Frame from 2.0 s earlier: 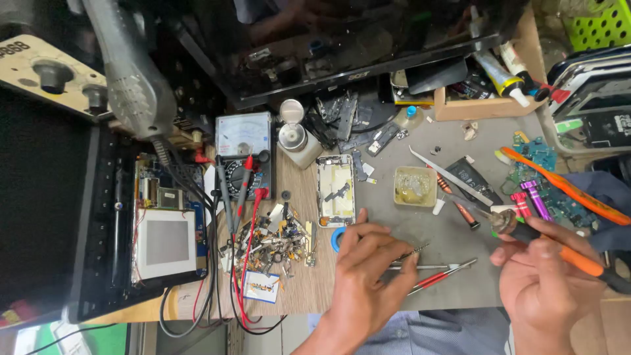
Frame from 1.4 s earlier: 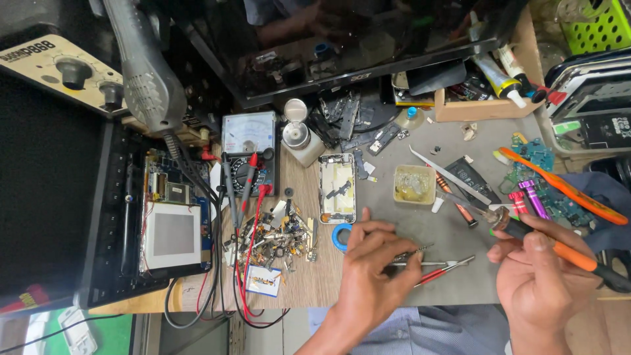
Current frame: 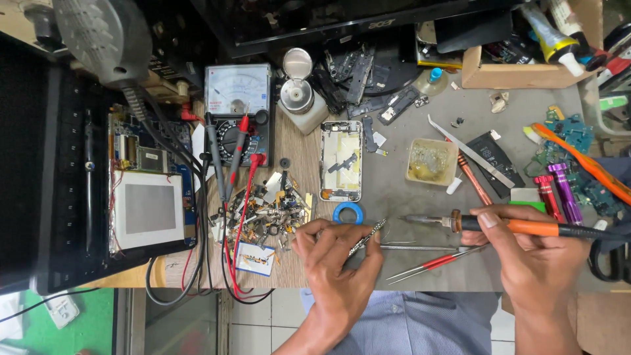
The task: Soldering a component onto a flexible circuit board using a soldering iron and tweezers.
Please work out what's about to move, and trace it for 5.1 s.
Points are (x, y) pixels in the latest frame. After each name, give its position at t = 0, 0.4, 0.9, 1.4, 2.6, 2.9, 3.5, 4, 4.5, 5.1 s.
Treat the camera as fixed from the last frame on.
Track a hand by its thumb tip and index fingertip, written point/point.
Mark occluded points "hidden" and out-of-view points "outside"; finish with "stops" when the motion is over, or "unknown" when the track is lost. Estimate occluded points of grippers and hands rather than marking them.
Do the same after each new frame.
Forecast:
orange-handled soldering iron: (496, 225) (495, 224) (495, 224) (496, 224) (536, 223) (527, 233) (525, 239) (521, 237) (527, 237) (532, 238)
narrow phone circuit board: (363, 242) (364, 240) (363, 240) (364, 241) (362, 245) (362, 246) (371, 251) (372, 250) (380, 250) (374, 235)
left hand: (375, 235)/(375, 230) (375, 234)/(374, 231) (375, 233)/(374, 230) (375, 234)/(375, 232) (373, 236)/(371, 234) (373, 238)/(371, 237) (384, 246)/(380, 242) (383, 244)/(381, 241) (393, 249)/(389, 242) (383, 243)/(382, 229)
right hand: (483, 216)/(481, 215) (484, 216)/(481, 215) (483, 215)/(481, 213) (483, 215)/(481, 214) (535, 215)/(522, 244) (524, 222)/(512, 231) (523, 227)/(512, 237) (519, 222)/(510, 229) (524, 223)/(513, 230) (530, 226)/(518, 229)

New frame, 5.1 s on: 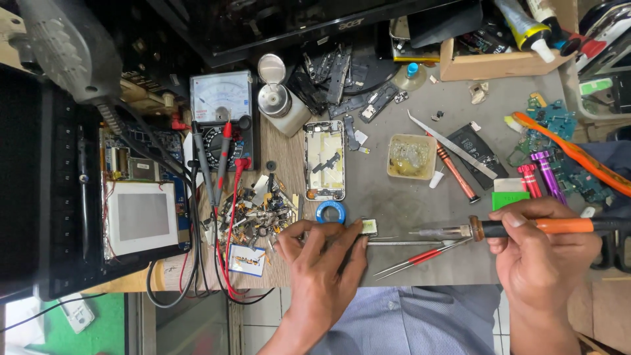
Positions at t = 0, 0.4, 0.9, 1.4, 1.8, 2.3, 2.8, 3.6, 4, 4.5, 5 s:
blue solder wire spool: (330, 213) (330, 213) (330, 213) (330, 213) (330, 213) (330, 213) (330, 213) (336, 216) (356, 217) stops
left hand: (364, 238)/(361, 225) (367, 235)/(364, 227) (385, 248)/(384, 241) (387, 245)/(386, 244) (388, 247)/(388, 240) (390, 249)/(386, 239) (389, 251)/(387, 249) (352, 235)/(351, 226) (351, 231)/(351, 223) (355, 219)/(352, 211) (354, 222)/(347, 205)
right hand: (512, 215)/(501, 219) (512, 213)/(502, 219) (514, 215)/(504, 223) (513, 215)/(503, 220) (514, 215)/(504, 220) (514, 216)/(504, 221) (518, 219)/(504, 221) (519, 221)/(509, 217) stops

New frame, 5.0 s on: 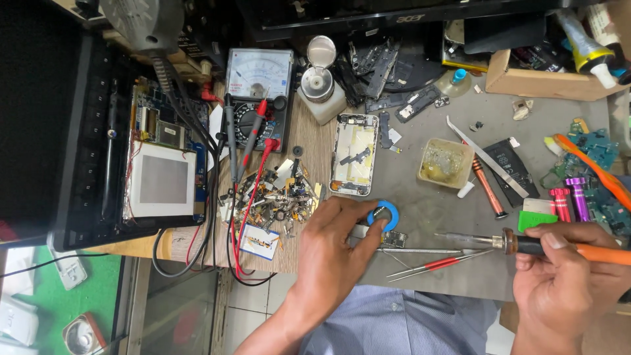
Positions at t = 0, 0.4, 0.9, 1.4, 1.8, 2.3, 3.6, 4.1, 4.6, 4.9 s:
orange-handled soldering iron: (548, 248) (550, 248) (550, 249) (549, 250) (547, 249) (548, 248) (553, 246) (554, 246) (553, 253) (600, 212)
small metal shield with yellow-green sticker: hidden hidden hidden hidden hidden hidden (384, 222) (366, 228) (368, 254) (368, 244)
left hand: (382, 220)/(377, 202) (373, 230)/(367, 230) (383, 219)/(388, 210) (382, 220)/(392, 206) (386, 219)/(388, 197) (386, 231)/(390, 214) (375, 239)/(381, 206) (367, 234)/(350, 228) (373, 264)/(371, 257) (367, 251)/(365, 239)
right hand: (551, 240)/(540, 239) (551, 241)/(540, 239) (550, 242)/(541, 240) (549, 243)/(538, 241) (547, 242)/(538, 240) (550, 242)/(539, 240) (556, 236)/(546, 236) (555, 235)/(545, 238) (555, 248)/(539, 243) (605, 202)/(603, 206)

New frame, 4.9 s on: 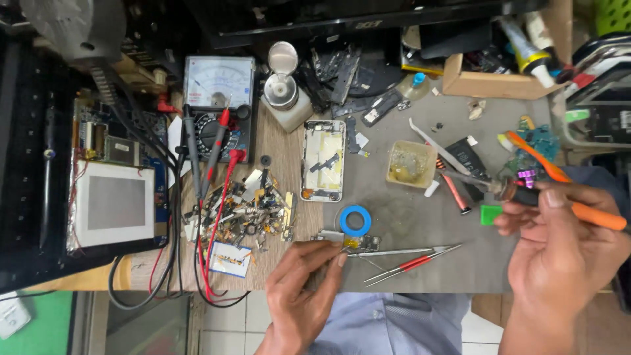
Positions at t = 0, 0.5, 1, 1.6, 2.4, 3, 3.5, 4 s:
orange-handled soldering iron: (547, 202) outside outside hidden hidden hidden hidden hidden
narrow phone circuit board: (346, 240) (346, 240) (346, 240) (346, 240) (345, 244) (347, 262) (357, 255) (359, 256)
small metal shield with yellow-green sticker: (341, 251) (339, 250) hidden hidden (413, 245) (403, 252) (392, 256) (395, 258)
left hand: (340, 258)/(338, 247) (335, 255)/(336, 245) (337, 256)/(340, 250) (349, 265)/(347, 258) (348, 253)/(338, 234) (357, 271)/(348, 250) (365, 271)/(370, 238) (373, 265)/(369, 247)
right hand: (550, 192)/(549, 196) outside outside (556, 127)/(582, 108) (415, 255)/(404, 235) (411, 265)/(405, 240) (401, 268)/(390, 242) (398, 276)/(391, 251)

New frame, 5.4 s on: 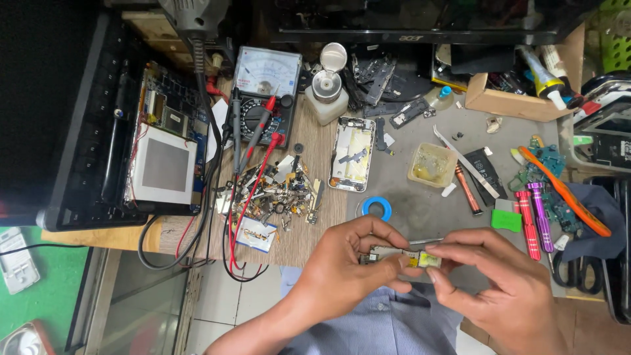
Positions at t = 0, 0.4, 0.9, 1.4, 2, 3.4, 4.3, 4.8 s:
narrow phone circuit board: (396, 257) (402, 262) (408, 263) (412, 265) (411, 272) (413, 276) (420, 266) (414, 266)
small metal shield with yellow-green sticker: (429, 260) (435, 264) (437, 266) (439, 269) (443, 274) (444, 280) (456, 257) (450, 255)
left hand: (408, 260)/(404, 250) (416, 265)/(412, 256) (418, 266)/(416, 259) (421, 269)/(419, 264) (440, 277)/(433, 273) (437, 284)/(426, 278) (450, 259)/(440, 257) (441, 259)/(435, 258)
right hand: (434, 263)/(431, 250) (440, 270)/(439, 253) (443, 271)/(440, 255) (444, 276)/(443, 259) (448, 280)/(445, 262) (455, 291)/(460, 271) (467, 270)/(464, 252) (460, 268)/(454, 249)

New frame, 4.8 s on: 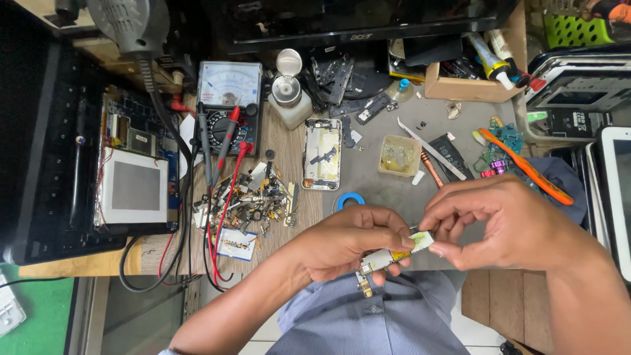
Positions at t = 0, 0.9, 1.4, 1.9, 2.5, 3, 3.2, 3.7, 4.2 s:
small metal shield with yellow-green sticker: (421, 241) (411, 233) (413, 236) (413, 239) (412, 241) (415, 243) (411, 237) (406, 231) (409, 238)
left hand: (412, 245)/(408, 245) (402, 237)/(398, 240) (405, 242)/(400, 244) (407, 243)/(403, 244) (407, 244)/(401, 246) (409, 247)/(403, 249) (405, 243)/(401, 245) (403, 238)/(400, 239) (402, 248)/(399, 248)
right hand: (431, 251)/(424, 234) (433, 240)/(416, 217) (428, 242)/(422, 231) (430, 244)/(423, 232) (433, 245)/(422, 232) (435, 241)/(422, 233) (427, 232)/(406, 215) (413, 241)/(401, 227) (416, 248)/(405, 233)

